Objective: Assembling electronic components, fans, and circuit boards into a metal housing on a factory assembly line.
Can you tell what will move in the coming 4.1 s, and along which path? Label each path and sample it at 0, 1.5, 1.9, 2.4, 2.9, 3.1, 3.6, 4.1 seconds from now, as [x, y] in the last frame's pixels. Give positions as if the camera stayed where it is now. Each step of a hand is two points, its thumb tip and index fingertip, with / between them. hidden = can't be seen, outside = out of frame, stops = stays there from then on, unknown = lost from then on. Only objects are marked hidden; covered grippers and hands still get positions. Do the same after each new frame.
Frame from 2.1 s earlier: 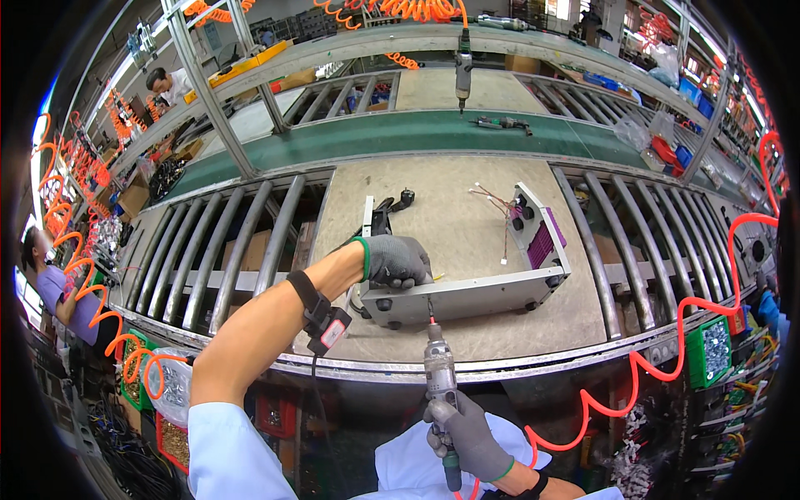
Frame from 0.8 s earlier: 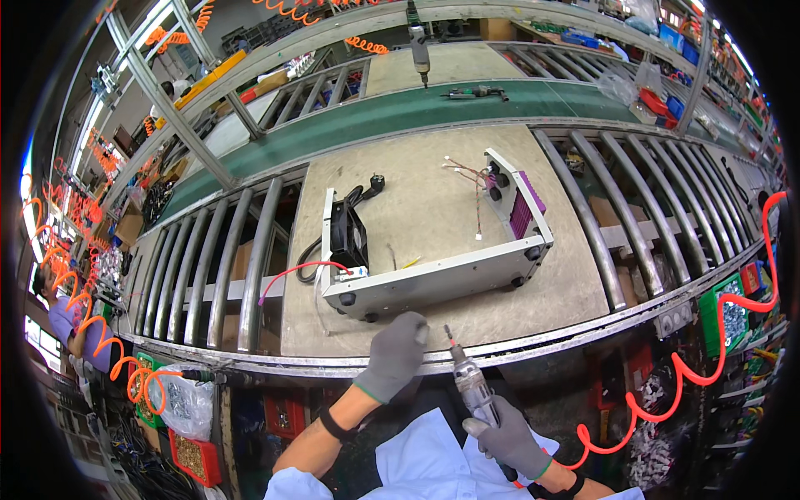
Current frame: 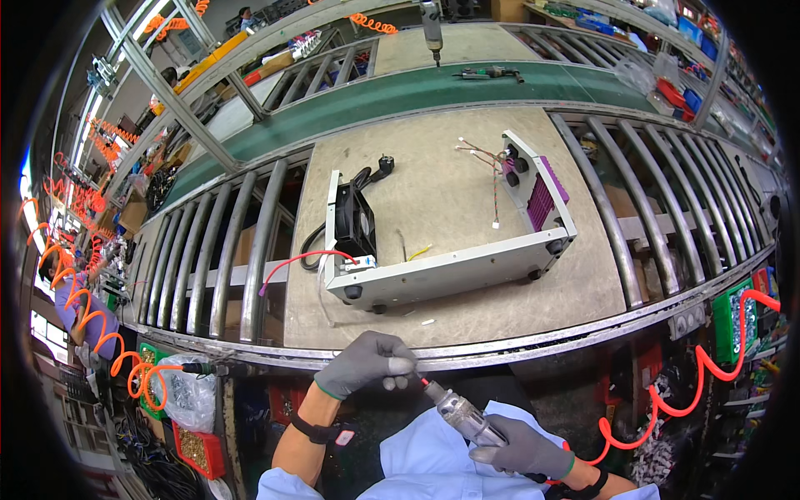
silver pneumatic screwdriver with coiled orange hose: [461, 414] [447, 365] [431, 366] [429, 364] [424, 364] stops
left hand: [411, 362]/[411, 366] [386, 236]/[384, 236] [412, 266]/[403, 256] [402, 277]/[399, 274] stops
right hand: [469, 456]/[477, 440] [439, 395]/[448, 391] [418, 394]/[425, 394] [417, 395]/[424, 397] [416, 393]/[418, 397] [412, 392]/[416, 396] [413, 393]/[417, 395] [406, 392]/[412, 394]

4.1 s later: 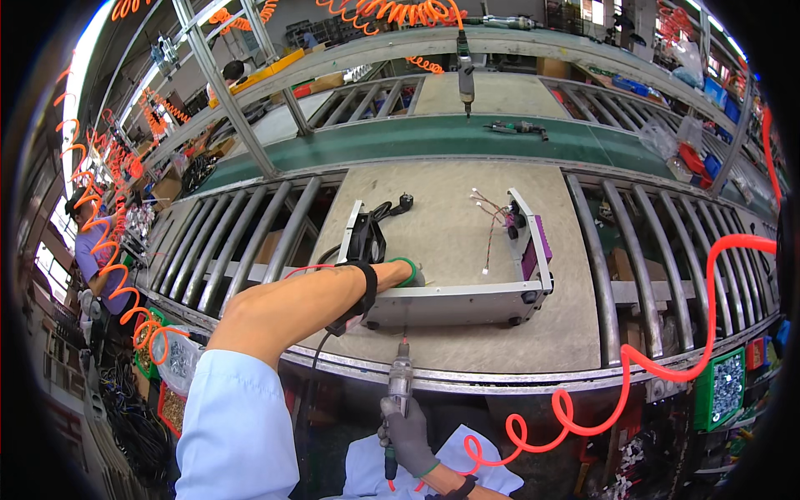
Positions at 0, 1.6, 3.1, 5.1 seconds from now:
right hand: [382, 402]/[387, 406] [398, 405]/[397, 415] [385, 404]/[390, 408] [640, 284]/[644, 277]

